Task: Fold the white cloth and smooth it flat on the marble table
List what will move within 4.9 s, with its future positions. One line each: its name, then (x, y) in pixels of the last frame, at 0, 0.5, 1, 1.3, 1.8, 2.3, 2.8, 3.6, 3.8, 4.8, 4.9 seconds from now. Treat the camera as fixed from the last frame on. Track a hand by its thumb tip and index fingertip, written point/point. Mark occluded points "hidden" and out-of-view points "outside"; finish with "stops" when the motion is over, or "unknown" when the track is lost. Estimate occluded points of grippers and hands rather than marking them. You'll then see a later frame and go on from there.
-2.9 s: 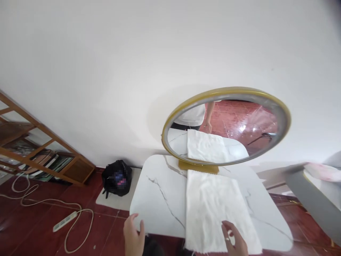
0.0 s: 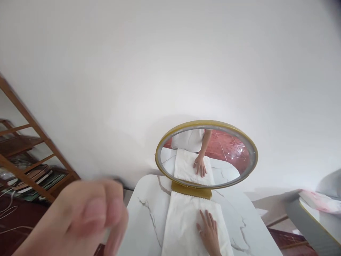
white cloth: (194, 228) (194, 228) (194, 228) (197, 244) (171, 237) (157, 217) (152, 222) (163, 233) (182, 232) (238, 222) (237, 221)
right hand: (200, 224)/(200, 212) (199, 225)/(200, 214) (204, 227)/(205, 215) (214, 230)/(216, 217) (181, 217)/(182, 203) (159, 198)/(162, 186) (151, 203)/(152, 191) (162, 242)/(161, 223) (181, 238)/(180, 220) (232, 216)/(229, 202) (232, 211)/(230, 198)

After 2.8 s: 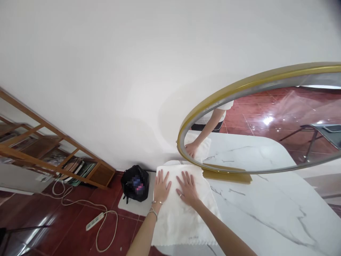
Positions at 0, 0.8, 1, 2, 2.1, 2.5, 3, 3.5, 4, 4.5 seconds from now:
white cloth: (182, 206) (202, 225) (228, 225) (306, 208) (303, 206) (300, 210) (250, 211) (301, 204) outside outside
left hand: (169, 181)/(169, 172) (187, 215)/(185, 203) (206, 211)/(203, 198) (268, 187)/(263, 175) (266, 183)/(259, 171) (269, 194)/(264, 180) (221, 204)/(217, 193) (257, 185)/(258, 180) outside outside
right hand: (178, 189)/(177, 177) (198, 228)/(194, 211) (218, 224)/(215, 207) (279, 199)/(274, 185) (278, 194)/(274, 180) (277, 193)/(276, 181) (250, 204)/(245, 195) (291, 188)/(283, 187) (332, 139)/outside outside

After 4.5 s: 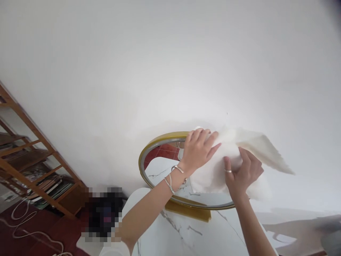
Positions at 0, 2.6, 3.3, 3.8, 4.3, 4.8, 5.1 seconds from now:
white cloth: (230, 162) hidden hidden hidden (218, 210) (173, 214) (173, 215)

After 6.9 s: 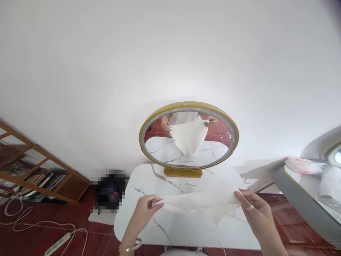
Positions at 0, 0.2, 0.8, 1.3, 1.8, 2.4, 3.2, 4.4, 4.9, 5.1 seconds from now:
white cloth: (202, 204) (216, 222) (220, 207) (222, 219) (219, 198) (227, 194) (231, 204) (166, 207) (149, 193) (145, 192)
left hand: (164, 204)/(160, 208) (163, 215)/(158, 211) (195, 185)/(196, 177) (210, 210)/(211, 197) (209, 183)/(207, 172) (219, 176)/(217, 166) (224, 189)/(222, 178) (161, 194)/(160, 185) (151, 175)/(150, 167) (143, 177)/(142, 170)
right hand: (237, 195)/(238, 197) (279, 225)/(289, 231) (238, 190)/(240, 186) (231, 212)/(228, 203) (214, 182)/(214, 175) (221, 175)/(221, 168) (229, 191)/(227, 182) (170, 192)/(172, 181) (153, 179)/(156, 170) (148, 177)/(149, 169)

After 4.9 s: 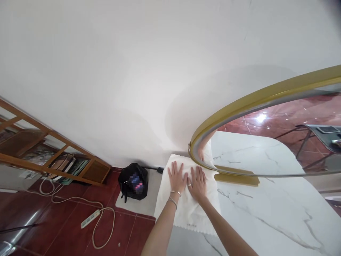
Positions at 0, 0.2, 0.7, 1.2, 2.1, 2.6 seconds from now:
white cloth: (188, 196) (182, 193) (196, 230) (280, 241) (284, 236) outside
left hand: (185, 173)/(183, 163) (177, 175)/(174, 165) (188, 232)/(187, 215) (282, 237)/(276, 215) (246, 193)/(245, 189) outside
right hand: (189, 177)/(192, 167) (182, 175)/(182, 165) (194, 233)/(190, 211) (278, 230)/(281, 215) (294, 199)/(284, 199) outside

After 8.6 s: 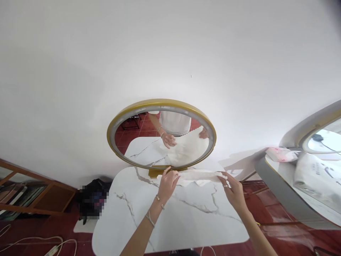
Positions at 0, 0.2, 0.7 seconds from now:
white cloth: (198, 176) (199, 192) (179, 218)
left hand: (178, 176)/(180, 176) (173, 183)/(175, 183) (174, 193)/(173, 192)
right hand: (219, 178)/(216, 177) (223, 183)/(223, 180) (217, 211)/(213, 211)

